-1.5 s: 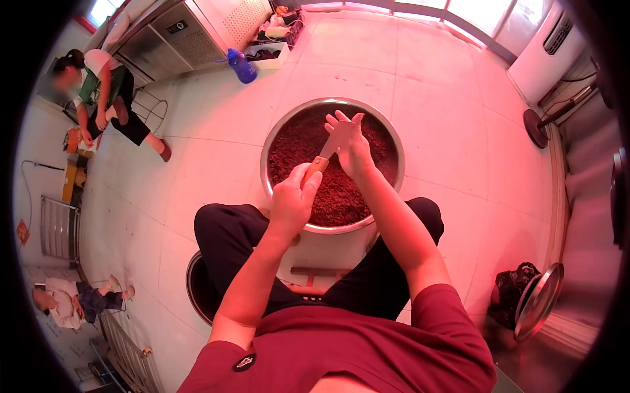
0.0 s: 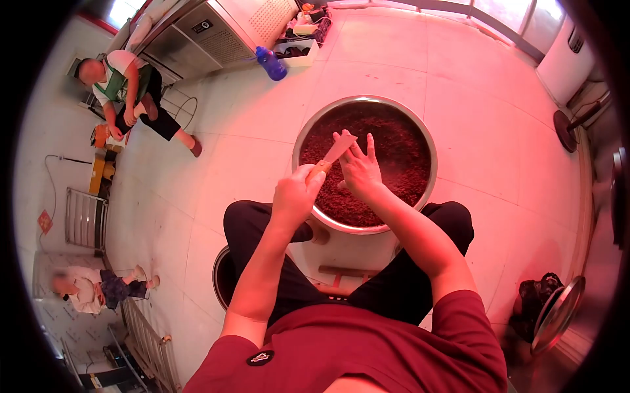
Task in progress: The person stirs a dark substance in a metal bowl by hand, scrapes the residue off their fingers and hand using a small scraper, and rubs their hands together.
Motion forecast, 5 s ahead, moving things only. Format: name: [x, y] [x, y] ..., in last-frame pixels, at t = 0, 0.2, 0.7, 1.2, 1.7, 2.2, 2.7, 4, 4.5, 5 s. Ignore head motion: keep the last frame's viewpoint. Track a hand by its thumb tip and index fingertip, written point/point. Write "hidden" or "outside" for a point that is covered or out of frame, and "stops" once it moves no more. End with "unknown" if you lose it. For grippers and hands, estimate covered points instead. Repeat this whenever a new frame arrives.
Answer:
small metal scraper with wooden handle: [330, 157] [322, 153] [256, 145] [111, 267] [97, 250] [289, 185] [314, 184] [334, 201] [343, 206] [341, 187]
left hand: [321, 174]/[316, 168] [314, 171]/[307, 164] [254, 166]/[249, 159] [113, 272]/[118, 277] [97, 258]/[105, 261] [282, 199]/[273, 189] [312, 197]/[301, 187] [330, 217]/[323, 209] [339, 217]/[334, 209] [337, 205]/[331, 204]
right hand: [343, 186]/[338, 143] [340, 193]/[333, 155] [345, 190]/[340, 158] [339, 186]/[341, 161] [339, 180]/[343, 156] [340, 143]/[341, 128] [337, 156]/[337, 158] [384, 171]/[386, 159] [387, 128]/[374, 144] [385, 131]/[367, 146]

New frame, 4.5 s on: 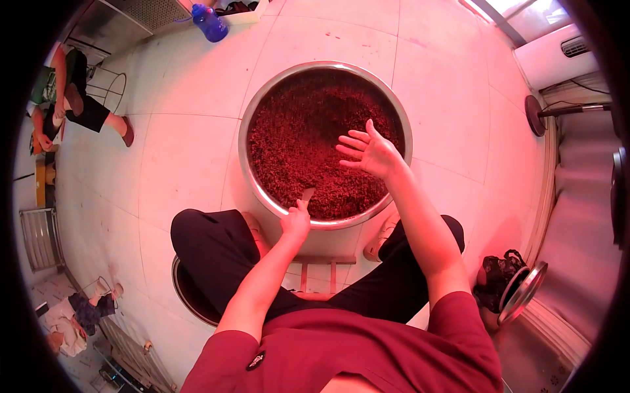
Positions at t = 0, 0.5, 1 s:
small metal scraper with wooden handle: [306, 198] [307, 184] [308, 162]
left hand: [303, 212]/[296, 203] [300, 199]/[292, 197] [365, 150]/[353, 133]
right hand: [372, 118]/[348, 132] [370, 123]/[342, 136] [402, 101]/[366, 105]

